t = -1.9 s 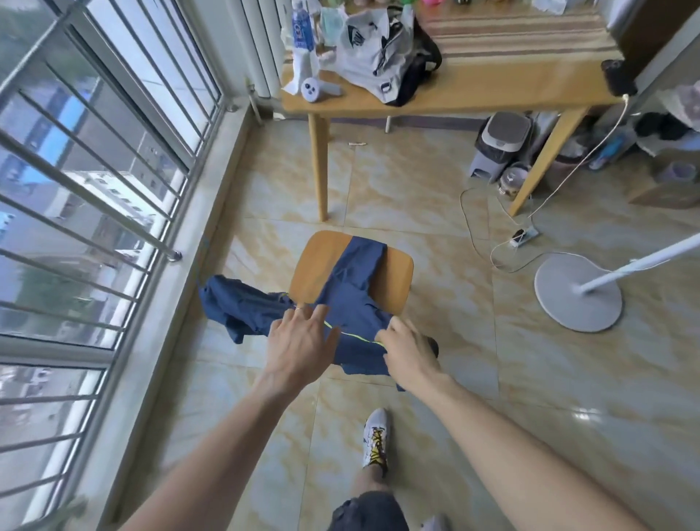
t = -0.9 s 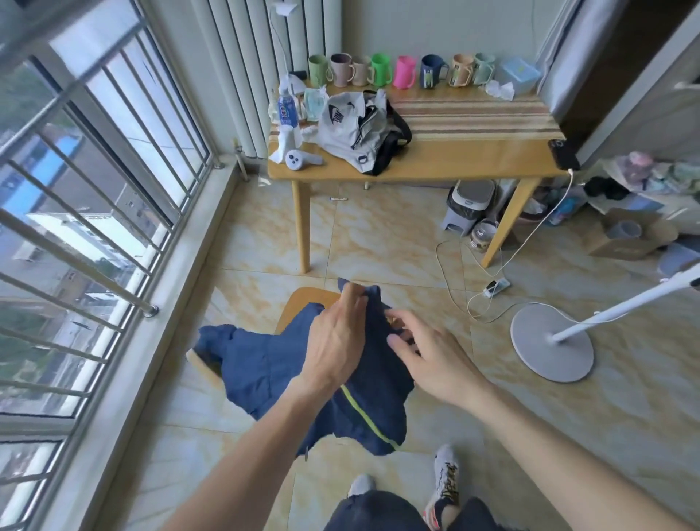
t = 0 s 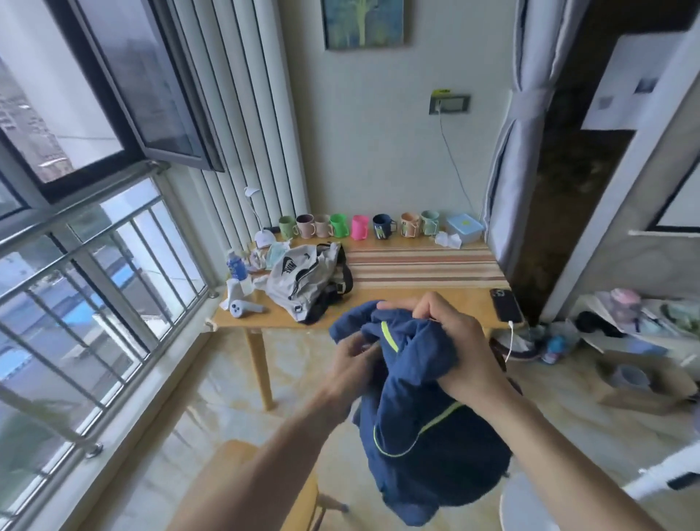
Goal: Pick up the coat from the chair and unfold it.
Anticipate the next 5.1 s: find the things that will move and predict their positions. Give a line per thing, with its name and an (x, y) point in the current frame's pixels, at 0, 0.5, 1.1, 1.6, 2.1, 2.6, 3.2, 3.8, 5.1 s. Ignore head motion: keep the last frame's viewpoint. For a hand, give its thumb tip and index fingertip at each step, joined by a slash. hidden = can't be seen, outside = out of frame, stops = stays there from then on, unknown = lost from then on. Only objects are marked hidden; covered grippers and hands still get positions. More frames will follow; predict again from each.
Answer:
navy jacket with neon zipper: (421, 416) (417, 273) (406, 179) (437, 159) (449, 142) (444, 142) (433, 142) (426, 149) (415, 208)
left hand: (384, 349)/(394, 349) (404, 189)/(418, 183) (364, 101)/(359, 94) (387, 116)/(394, 107) (427, 116)/(435, 122) (425, 107)/(432, 76) (419, 89)/(421, 88) (402, 101)/(382, 98) (368, 152)/(354, 155)
right hand: (404, 339)/(407, 329) (459, 263)/(446, 204) (411, 138)/(419, 134) (436, 115)/(446, 129) (458, 83)/(481, 80) (443, 105)/(439, 121) (448, 98)/(447, 89) (455, 92)/(454, 81) (446, 147)/(441, 127)

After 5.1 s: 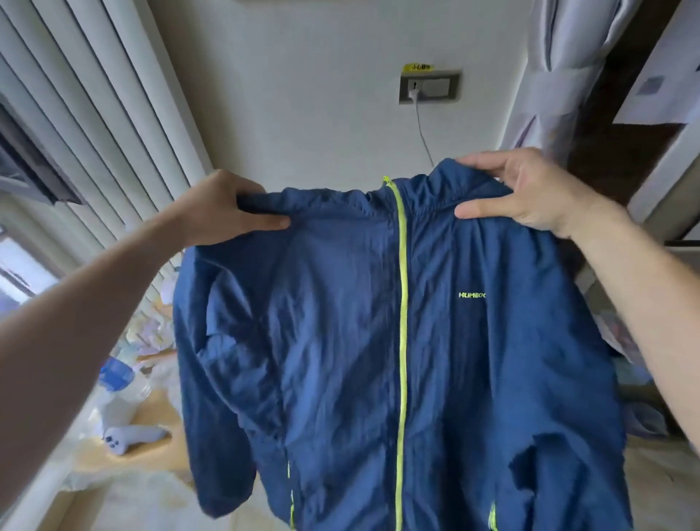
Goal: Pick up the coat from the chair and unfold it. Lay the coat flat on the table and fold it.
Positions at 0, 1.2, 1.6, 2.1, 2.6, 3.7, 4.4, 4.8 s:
navy jacket with neon zipper: (399, 361) (375, 333) (374, 325) (376, 348) (379, 354) (368, 361) stops
left hand: (291, 224)/(264, 226) (356, 267)/(342, 277) (340, 283)/(344, 282) (339, 323)/(337, 321) (377, 335)/(369, 312) (334, 299)/(329, 307) (317, 308)/(326, 305) (327, 328)/(322, 331)
right hand: (457, 217)/(442, 170) (388, 260)/(403, 261) (398, 293)/(387, 291) (399, 316)/(396, 306) (458, 332)/(469, 337) (421, 369)/(411, 361) (462, 341)/(452, 330) (457, 344)/(447, 335)

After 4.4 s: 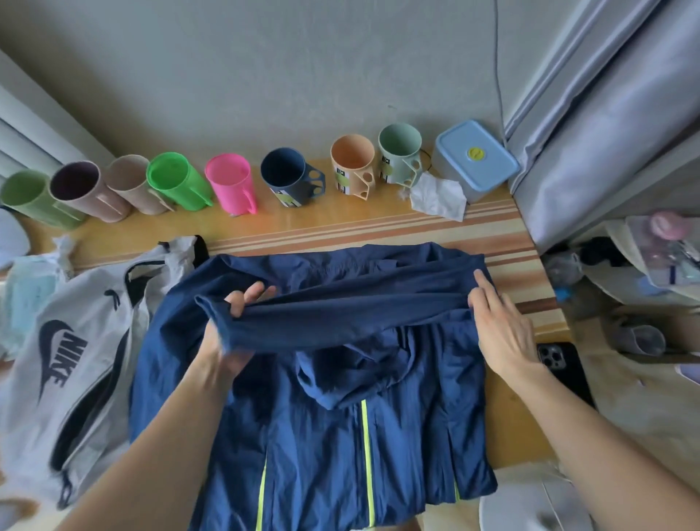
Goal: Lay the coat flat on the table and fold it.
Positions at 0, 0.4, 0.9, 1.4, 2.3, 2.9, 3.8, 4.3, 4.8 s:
navy jacket with neon zipper: (345, 378) (347, 373) (339, 375) (335, 377) (312, 394) (351, 382) (357, 368) (368, 335) (366, 327)
left hand: (246, 292)/(262, 285) (268, 325)/(262, 324) (247, 312)/(247, 306) (231, 344)/(240, 304) (158, 338)/(171, 338) (302, 350)/(293, 306) (283, 329)/(267, 313) (377, 384)/(404, 351) (319, 315)/(328, 316)
right hand: (494, 333)/(480, 315) (484, 335)/(472, 325) (378, 334)/(378, 299) (414, 345)/(412, 325) (186, 383)/(179, 367) (358, 338)/(402, 336) (474, 314)/(462, 302) (472, 193)/(464, 194) (370, 132)/(342, 160)

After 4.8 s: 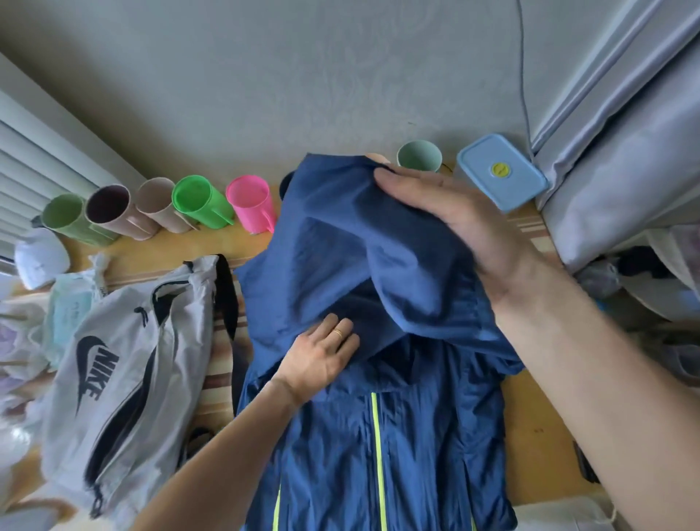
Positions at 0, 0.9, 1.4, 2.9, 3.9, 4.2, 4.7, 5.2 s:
navy jacket with neon zipper: (377, 367) (373, 389) (368, 403) (381, 389) (381, 338) (386, 332) (461, 320) (445, 325)
left hand: (333, 342)/(342, 342) (334, 333)/(334, 299) (314, 439)/(310, 395) (211, 379)/(217, 368) (272, 368)/(252, 367) (290, 345)/(285, 317) (460, 318)/(465, 296) (403, 356)/(425, 320)
right hand: (378, 189)/(351, 209) (415, 312)/(416, 284) (416, 443)/(414, 399) (525, 343)/(529, 335) (354, 335)/(364, 299) (351, 339)/(351, 314) (558, 308)/(540, 298) (454, 342)/(454, 310)

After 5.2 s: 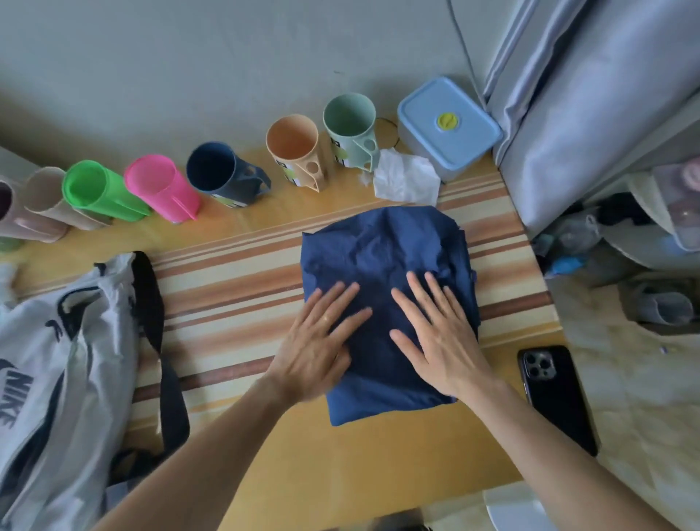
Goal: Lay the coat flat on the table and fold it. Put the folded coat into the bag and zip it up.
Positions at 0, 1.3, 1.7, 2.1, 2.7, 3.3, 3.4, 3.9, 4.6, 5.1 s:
navy jacket with neon zipper: (388, 310) (370, 313) (366, 311) (405, 309) (427, 304) (278, 343) (210, 360) (21, 401) (7, 409) hidden
light gray Nike bag: (60, 394) (60, 394) (60, 394) (60, 394) (60, 394) (60, 394) (60, 394) (51, 405) (37, 410) (32, 411)
left hand: (342, 348)/(366, 306) (308, 300)/(275, 324) (308, 303)/(293, 333) (369, 292)/(393, 305) (415, 325)/(423, 293) (254, 370)/(246, 320) (181, 387)/(172, 333) outside/(21, 454) outside outside
right hand: (397, 329)/(399, 291) (421, 279)/(439, 294) (355, 335)/(358, 310) (412, 296)/(397, 281) (434, 313)/(433, 280) (288, 337)/(324, 277) (219, 346)/(254, 290) (19, 397)/(54, 334) outside/(13, 380) outside

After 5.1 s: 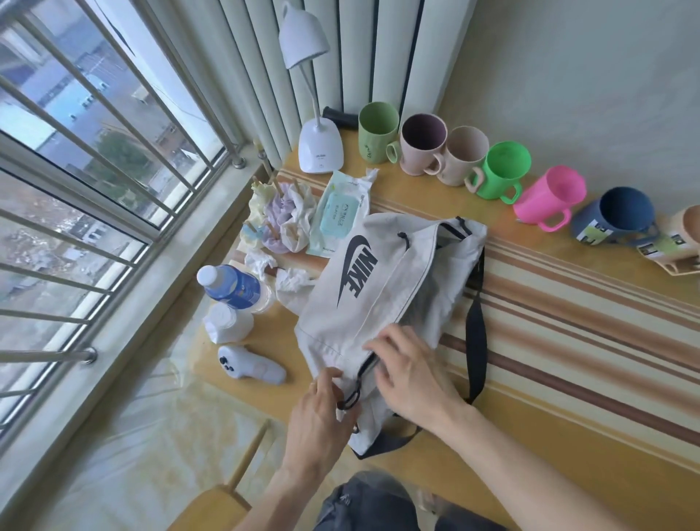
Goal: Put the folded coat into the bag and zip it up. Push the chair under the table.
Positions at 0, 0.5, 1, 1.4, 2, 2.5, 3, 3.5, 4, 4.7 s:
light gray Nike bag: (377, 301) (384, 303) (379, 305) (383, 309) (378, 335) stops
wooden chair: (213, 511) (213, 511) (213, 511) (213, 511) (213, 511) (213, 511) outside outside outside outside
left hand: (361, 407)/(346, 380) (379, 396)/(372, 361) (350, 393)/(348, 403) (346, 392)/(343, 398) outside outside outside outside outside outside
right hand: (380, 365)/(367, 345) (386, 375)/(374, 373) (440, 271)/(440, 266) (480, 220)/(480, 218) outside outside outside outside outside outside

